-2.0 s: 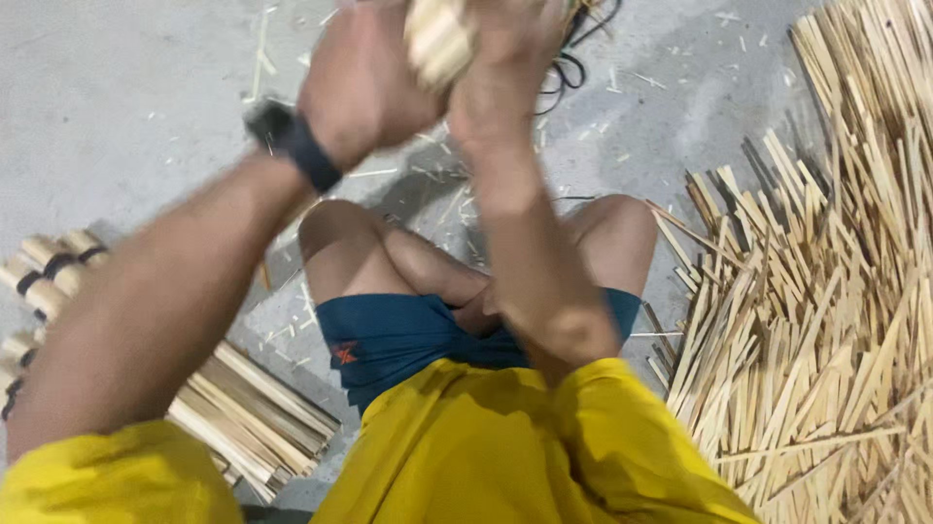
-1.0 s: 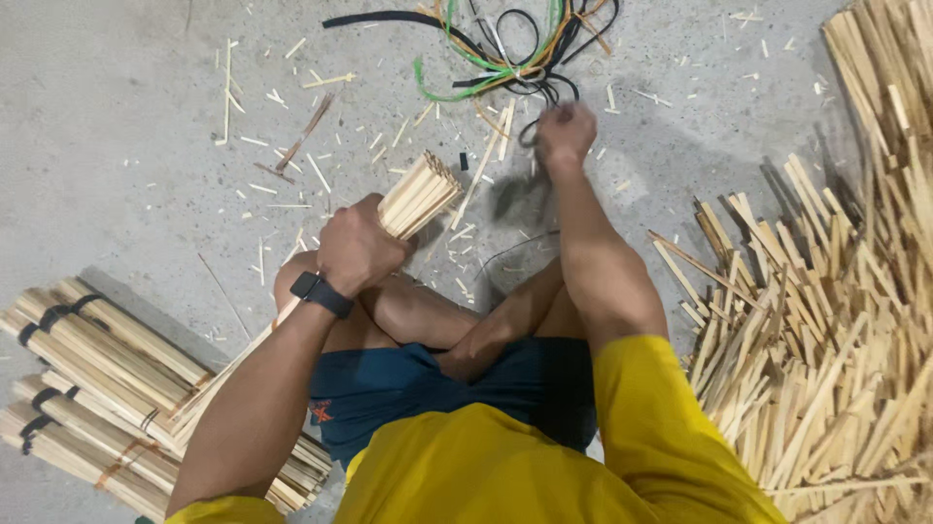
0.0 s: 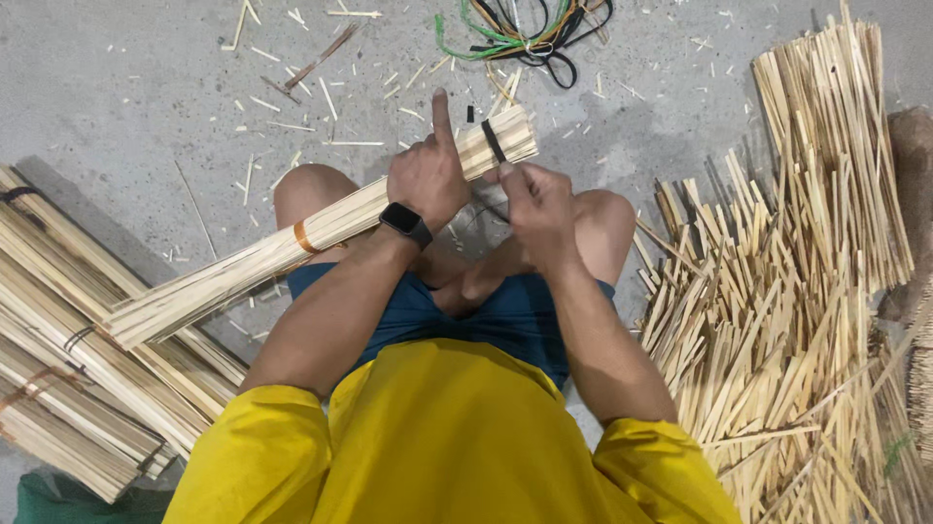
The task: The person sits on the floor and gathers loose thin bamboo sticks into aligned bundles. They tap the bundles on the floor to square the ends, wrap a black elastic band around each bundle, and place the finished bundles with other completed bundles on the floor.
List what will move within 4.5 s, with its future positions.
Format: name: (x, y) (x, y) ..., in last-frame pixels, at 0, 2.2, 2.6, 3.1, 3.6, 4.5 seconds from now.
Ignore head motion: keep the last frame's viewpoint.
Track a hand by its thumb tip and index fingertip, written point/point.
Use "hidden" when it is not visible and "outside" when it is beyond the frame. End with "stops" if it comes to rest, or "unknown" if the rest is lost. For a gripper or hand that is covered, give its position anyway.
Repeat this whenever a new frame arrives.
bamboo stick bundle with orange tie: (332, 226) (366, 255) (352, 212) (370, 232) (379, 262) (374, 231)
black elastic band: (493, 144) (518, 218) (508, 162) (536, 189) (535, 236) (538, 183)
left hand: (459, 175)/(428, 90) (528, 264)/(516, 221) (493, 178)/(475, 159) (522, 211)/(525, 161) (537, 282)/(532, 220) (542, 207)/(533, 142)
right hand: (504, 165)/(487, 177) (518, 163)/(521, 167) (549, 268)/(544, 266) (560, 233)/(567, 229) (547, 173)/(552, 177) (573, 251)/(570, 256)

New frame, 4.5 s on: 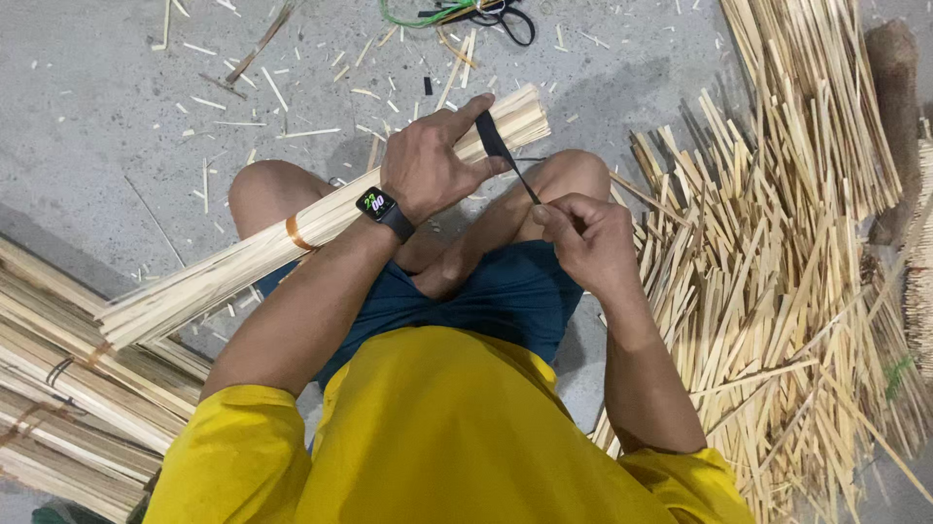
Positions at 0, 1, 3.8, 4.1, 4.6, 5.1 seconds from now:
bamboo stick bundle with orange tie: (329, 217) (371, 249) outside outside outside outside
black elastic band: (496, 143) (511, 225) hidden hidden outside outside
left hand: (504, 168)/(485, 99) (530, 249)/(511, 190) (326, 34)/outside (337, 45)/outside (336, 34)/outside (341, 35)/outside
right hand: (541, 211)/(539, 216) (548, 173)/(536, 163) outside outside outside outside

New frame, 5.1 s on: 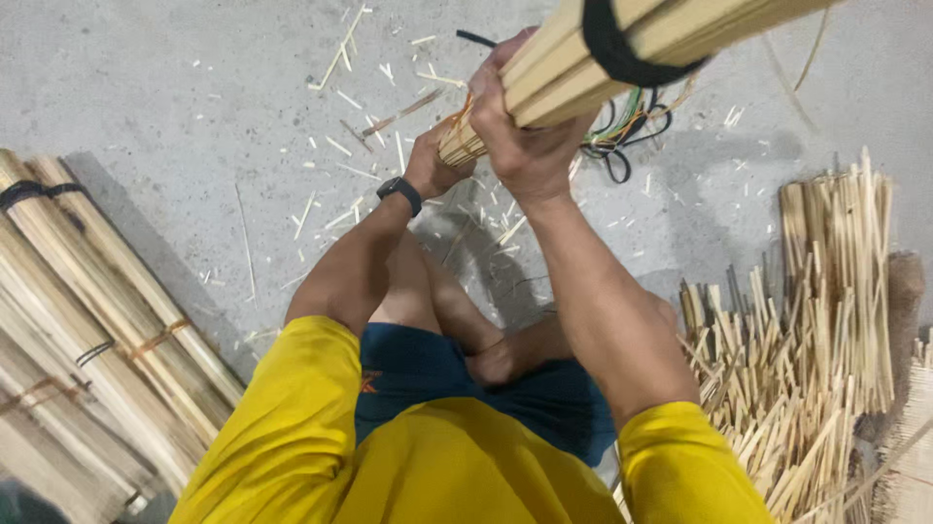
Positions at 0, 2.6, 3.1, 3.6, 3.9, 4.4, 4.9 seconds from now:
bamboo stick bundle with orange tie: (547, 76) (462, 170) (491, 121) (506, 122) (498, 117) (104, 222) (75, 304)
black elastic band: (624, 58) hidden hidden hidden hidden hidden outside
left hand: (481, 156)/(475, 105) (507, 142)/(494, 121) (484, 151)/(475, 115) (480, 158)/(475, 123) (475, 158)/(468, 125) (186, 200)/(141, 172) (189, 348)/(102, 363)

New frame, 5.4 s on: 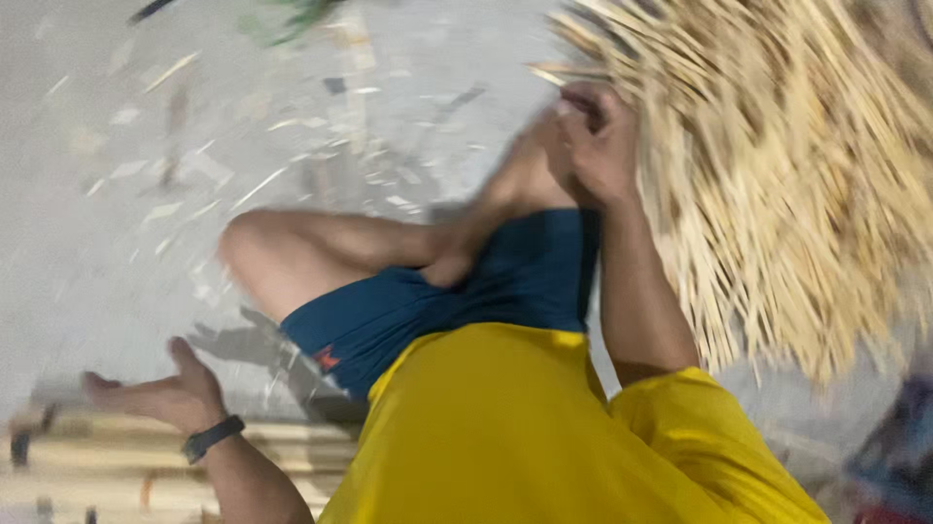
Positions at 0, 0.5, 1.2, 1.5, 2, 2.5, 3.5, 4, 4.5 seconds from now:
bunch of thin bamboo sticks: hidden (701, 214) (666, 221) (651, 223) (652, 222) (650, 183) (672, 129) (711, 121) (734, 81)
left hand: (183, 347)/(96, 375) (615, 242)/(621, 221) (655, 249)/(629, 252) (657, 247)/(643, 254) (626, 206)/(623, 208) (637, 194)/(635, 179) (671, 159)/(667, 142) (732, 103)/(667, 26) (763, 103)/(751, 68)
right hand: (561, 113)/(567, 98) (697, 231)/(762, 234) (685, 247)/(723, 237) (634, 264)/(652, 241) (634, 265)/(684, 230) (620, 256)/(653, 221) (662, 238)/(661, 163) (678, 177)/(683, 144) (750, 42)/(740, 49)

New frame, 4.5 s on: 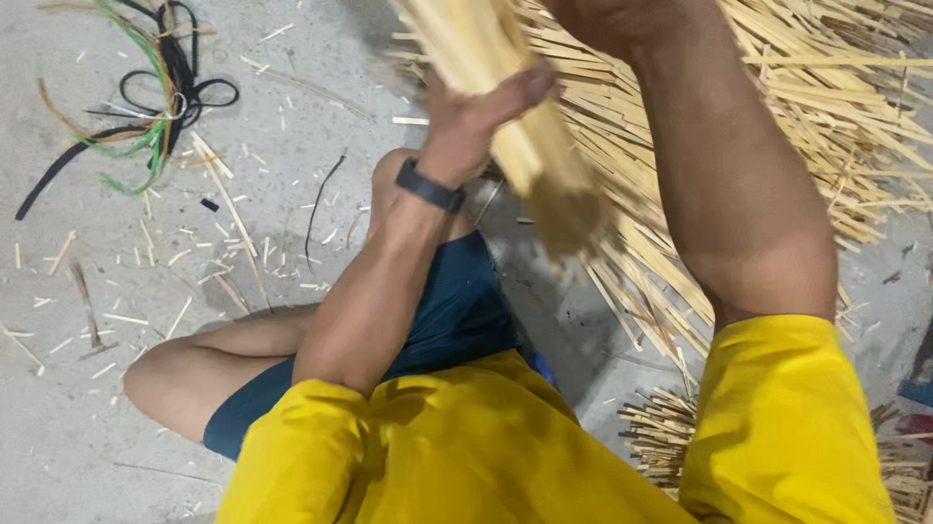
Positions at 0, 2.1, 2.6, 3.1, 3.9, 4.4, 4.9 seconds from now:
bunch of thin bamboo sticks: (496, 80) hidden (164, 86) outside outside outside outside

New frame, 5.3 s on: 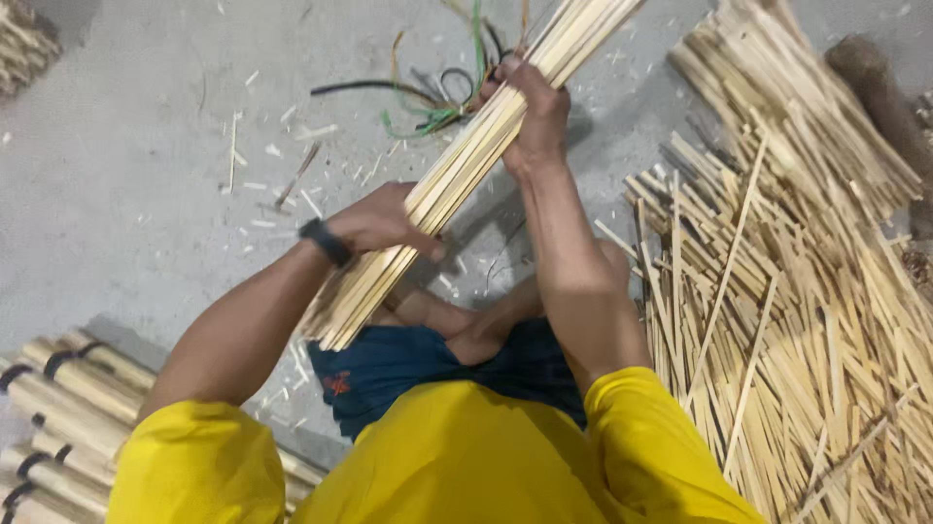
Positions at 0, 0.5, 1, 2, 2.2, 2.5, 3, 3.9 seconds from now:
bunch of thin bamboo sticks: (474, 153) (467, 183) (391, 131) (273, 197) (284, 207) (289, 212) (305, 197) (449, 200)
tangle of colored elastic bands: (445, 99) (445, 99) (445, 99) (446, 108) (449, 139) (443, 148) stops
orange elastic band: hidden hidden hidden (491, 129) (488, 155) (484, 158) (630, 121) (416, 205)
left hand: (438, 251)/(445, 213) (456, 246)/(453, 226) (433, 145)/(413, 123) (297, 298)/(281, 296) (306, 294)/(293, 287) (313, 302)/(295, 298) (321, 282)/(306, 262) (396, 245)/(402, 209)

